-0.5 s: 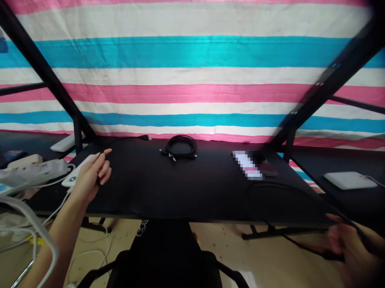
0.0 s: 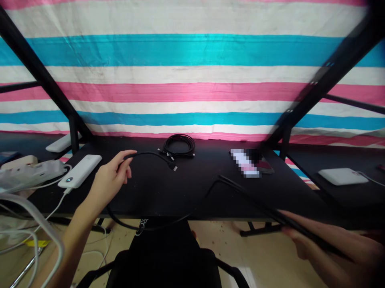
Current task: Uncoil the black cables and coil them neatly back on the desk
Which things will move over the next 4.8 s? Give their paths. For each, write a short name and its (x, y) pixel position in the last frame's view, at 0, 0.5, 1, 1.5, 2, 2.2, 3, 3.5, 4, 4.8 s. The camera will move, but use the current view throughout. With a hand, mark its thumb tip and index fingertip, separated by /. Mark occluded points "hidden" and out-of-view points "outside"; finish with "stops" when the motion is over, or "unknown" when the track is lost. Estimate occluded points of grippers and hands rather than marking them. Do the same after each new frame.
black cable: (221, 182) (226, 172) (230, 162) (200, 171) (195, 161) (193, 172) (190, 163) (196, 162) (196, 196) (201, 205)
left hand: (131, 160)/(135, 153) (168, 190)/(173, 175) (177, 217)/(173, 216) (211, 164)/(209, 153) (176, 152)/(175, 163) (183, 162)/(178, 167) (166, 151)/(158, 172) (167, 160)/(158, 176) (182, 190)/(191, 177) (179, 193)/(162, 219)

